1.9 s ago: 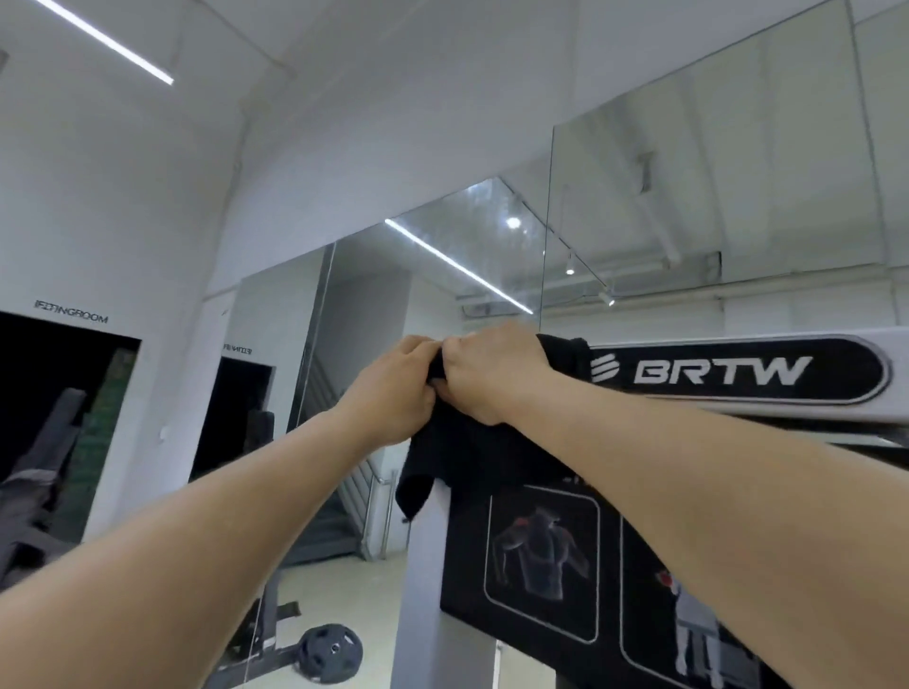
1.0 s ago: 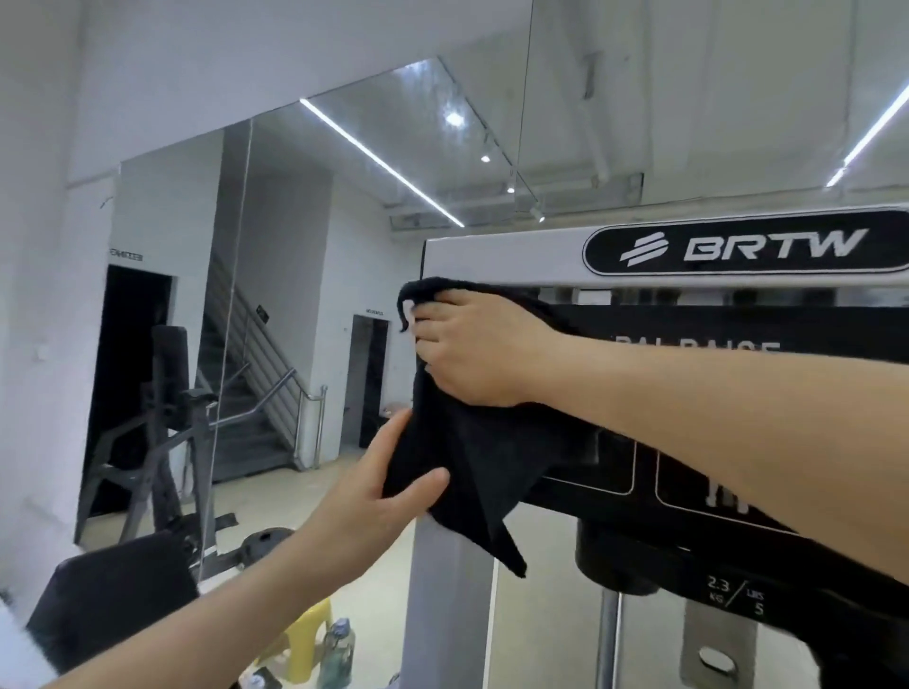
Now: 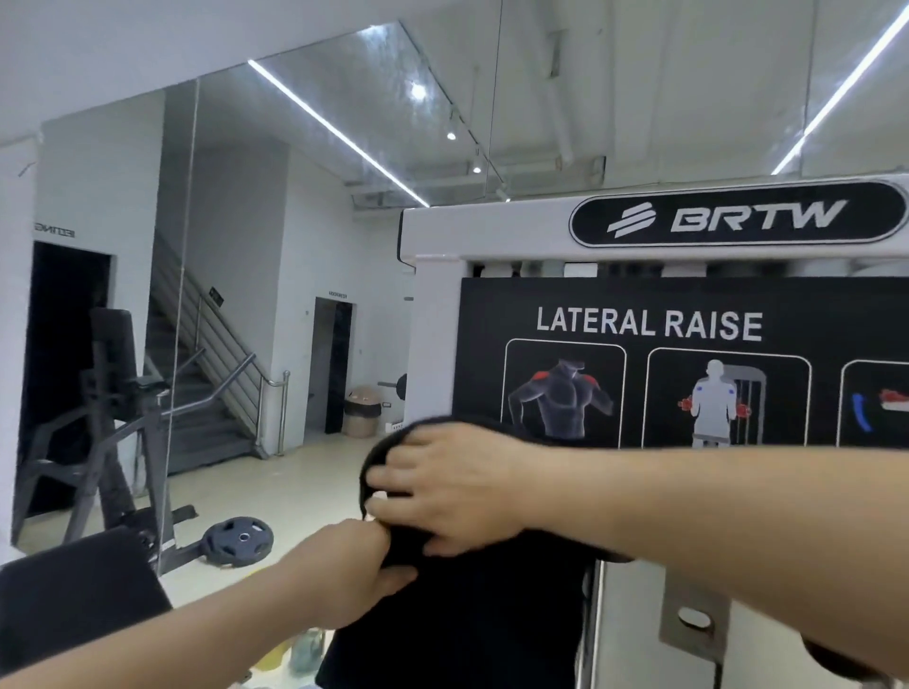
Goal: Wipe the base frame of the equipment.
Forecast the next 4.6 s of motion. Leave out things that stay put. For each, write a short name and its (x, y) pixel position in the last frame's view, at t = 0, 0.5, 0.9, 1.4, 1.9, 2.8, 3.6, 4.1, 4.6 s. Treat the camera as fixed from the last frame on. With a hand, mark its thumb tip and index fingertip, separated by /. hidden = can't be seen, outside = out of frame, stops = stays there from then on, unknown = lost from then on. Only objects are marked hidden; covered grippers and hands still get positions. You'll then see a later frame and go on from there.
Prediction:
black cleaning cloth: (462, 582) outside (433, 533) (474, 308) (614, 245) outside hidden hidden outside
left hand: (417, 566)/(388, 538) (396, 647)/(380, 635) (430, 522)/(430, 492) (436, 267)/(432, 222) (663, 164)/(634, 210) outside unknown
right hand: (424, 542)/(392, 486) (411, 621)/(420, 598) (412, 399)/(419, 413) (524, 196)/(510, 223) (734, 148)/(756, 162) outside unknown

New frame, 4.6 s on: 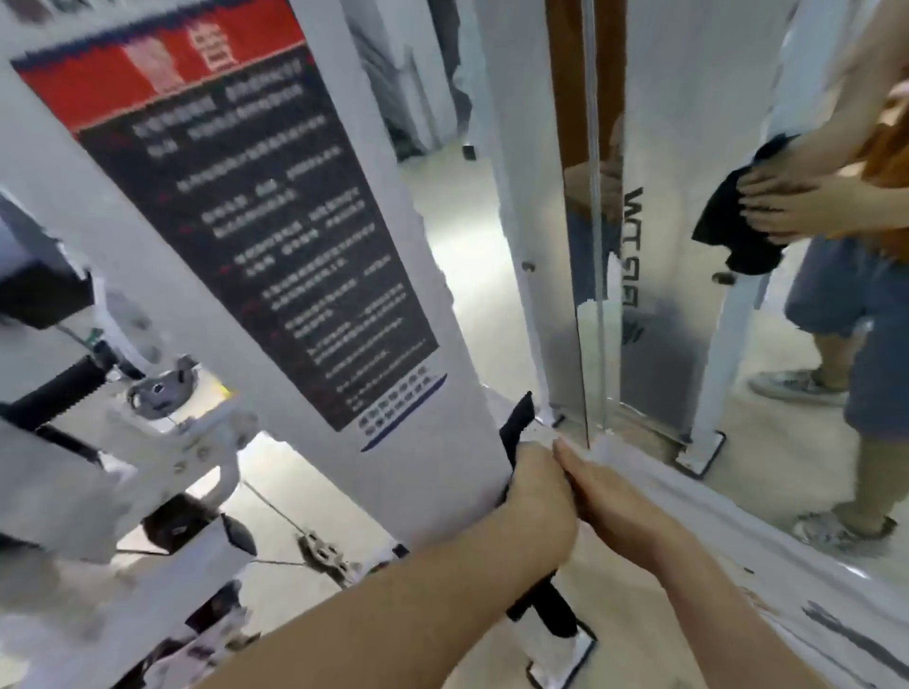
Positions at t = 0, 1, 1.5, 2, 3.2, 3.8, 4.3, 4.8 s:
black cleaning cloth: (528, 533) hidden hidden (311, 88) outside outside outside hidden

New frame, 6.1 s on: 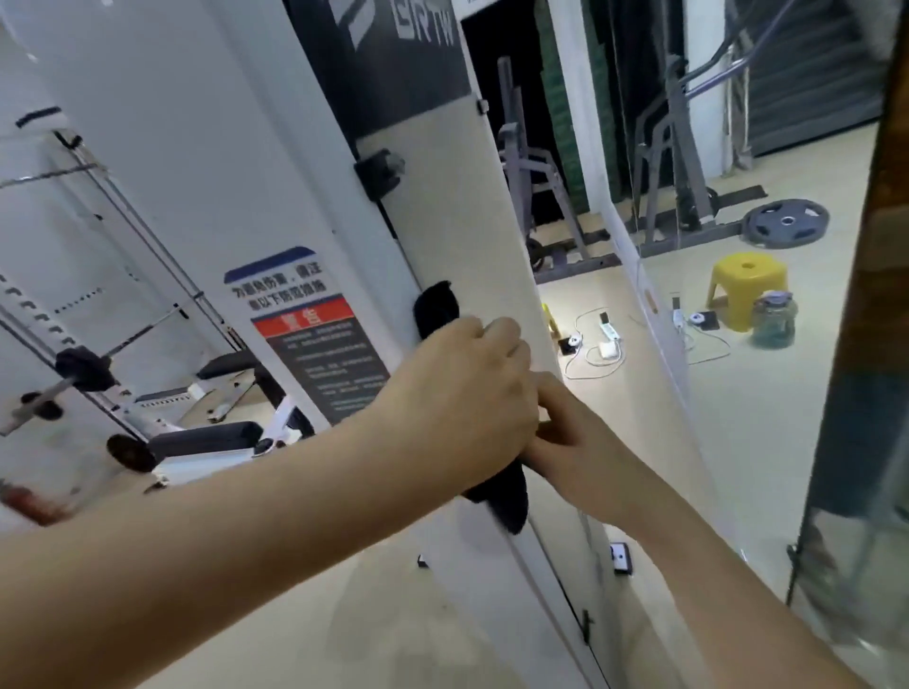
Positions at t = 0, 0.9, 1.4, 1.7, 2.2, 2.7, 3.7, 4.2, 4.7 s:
black cleaning cloth: (476, 419) (600, 543) (544, 603) (567, 605) (401, 602) (412, 510) (423, 535) (428, 546) (499, 628)
left hand: (520, 397)/(500, 407) (540, 447)/(555, 473) unknown
right hand: (501, 434)/(497, 416) (591, 401)/(583, 396) (546, 578)/(533, 581) (519, 635)/(530, 585) (432, 660)/(428, 600) (388, 548)/(411, 519) unknown

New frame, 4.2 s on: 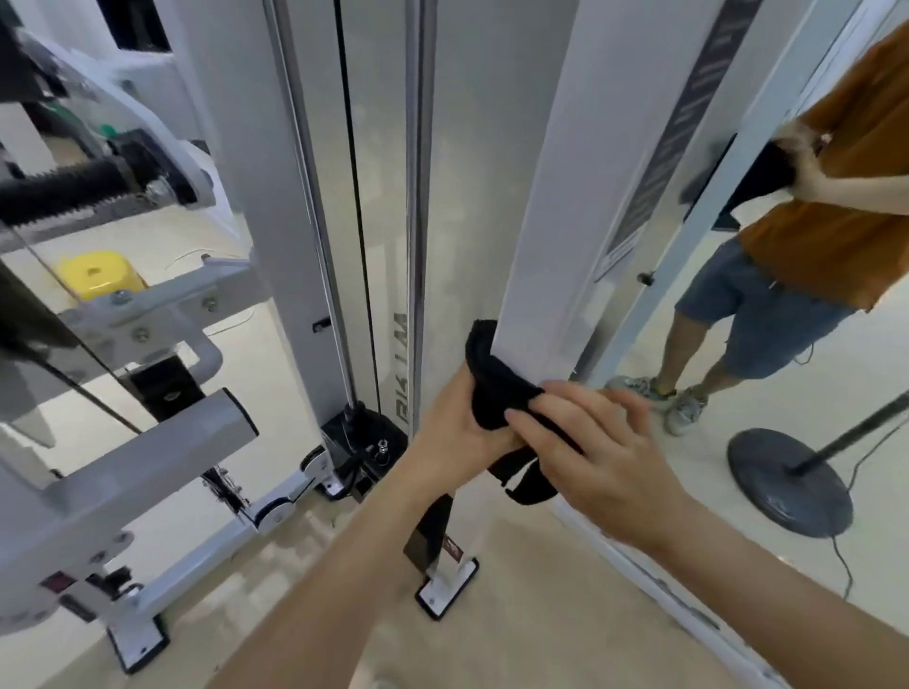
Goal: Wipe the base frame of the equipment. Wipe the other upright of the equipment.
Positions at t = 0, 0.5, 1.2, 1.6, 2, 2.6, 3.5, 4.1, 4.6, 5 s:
black cleaning cloth: (504, 401) (479, 483) (450, 553) (455, 563) (452, 564) (449, 581) (435, 593) (410, 596) (414, 589) (416, 589)
left hand: (536, 425)/(521, 363) (486, 510)/(480, 488) (448, 561)/(449, 554) (444, 562)/(450, 542) (441, 566)/(445, 543) (444, 589)/(439, 576) (434, 607)/(441, 606) (408, 608)/(417, 592) stops
right hand: (551, 423)/(518, 400) (477, 502)/(478, 489) (449, 562)/(449, 561) (455, 568)/(457, 561) (459, 565)/(466, 557) (450, 586)/(465, 570) (432, 590)/(452, 590) (412, 608)/(410, 591) (419, 613)/(420, 589) (421, 610)/(424, 597)

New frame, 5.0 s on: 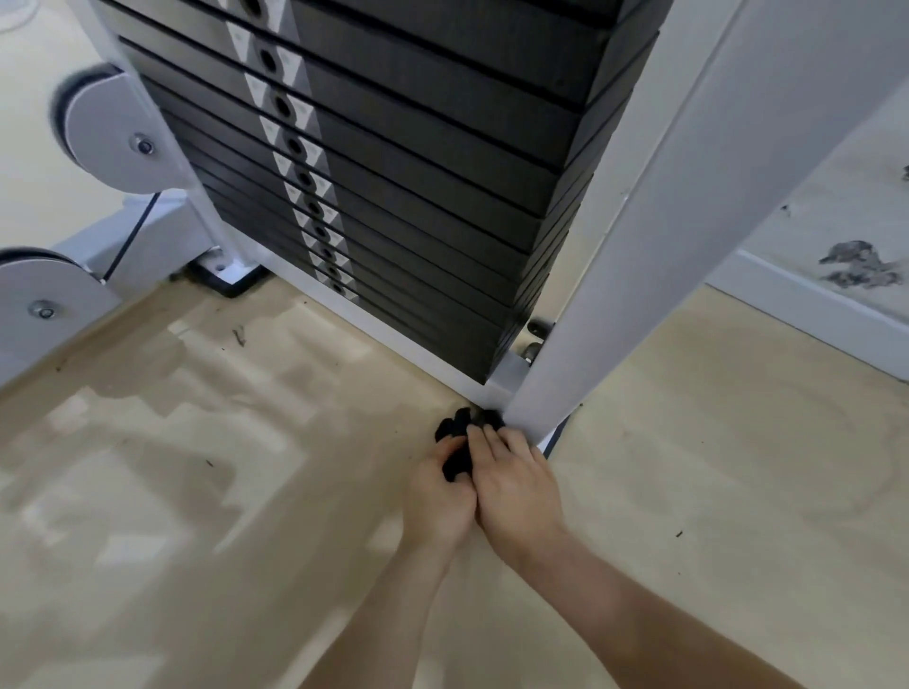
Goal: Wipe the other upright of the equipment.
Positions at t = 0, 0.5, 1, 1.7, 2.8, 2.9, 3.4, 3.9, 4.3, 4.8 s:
black cleaning cloth: (463, 438) (480, 454) (506, 475) (540, 458) (571, 393) (564, 402) (576, 424) (587, 402) (634, 346) (606, 395)
left hand: (463, 477)/(478, 440) (476, 480)/(490, 438) (468, 453)/(474, 429) (509, 473)/(514, 448) (597, 488)/(574, 430) (588, 530)/(570, 447) (558, 509)/(547, 459) (552, 444)/(554, 458) (621, 364)/(646, 330) (586, 350)/(646, 349)
right hand: (484, 480)/(483, 452) (493, 514)/(480, 483) (509, 503)/(489, 465) (575, 423)/(569, 409) (570, 384)/(538, 352) (566, 382)/(527, 354) (587, 373)/(583, 351) (604, 379)/(576, 340) (620, 348)/(626, 261) (663, 384)/(657, 323)

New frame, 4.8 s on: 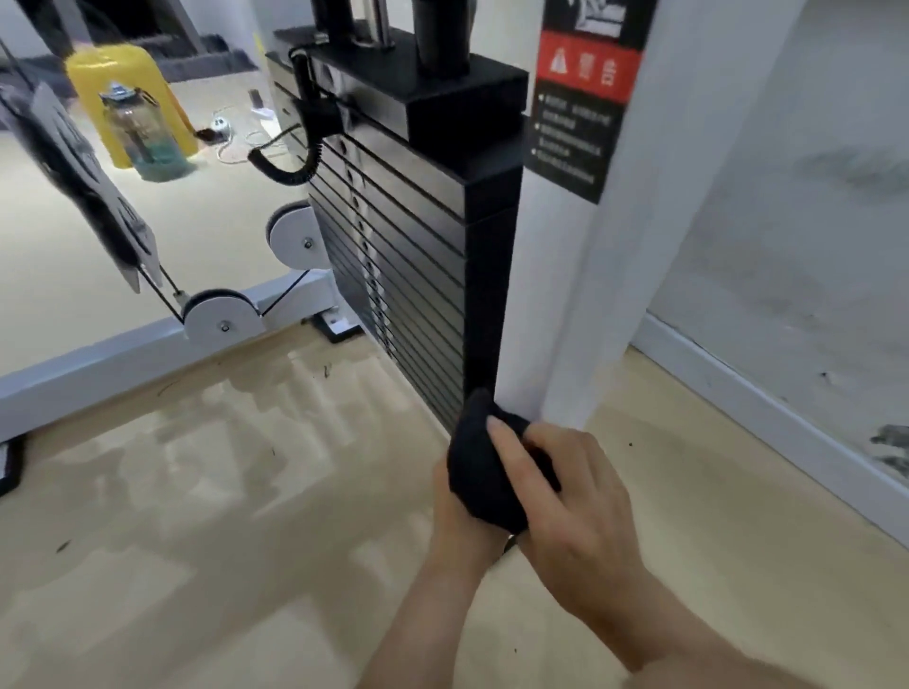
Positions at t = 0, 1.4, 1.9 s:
black cleaning cloth: (490, 466) (535, 169) hidden
left hand: (495, 433)/(545, 447) (504, 178)/(511, 78) outside
right hand: (532, 470)/(513, 420) (497, 96)/(508, 73) outside

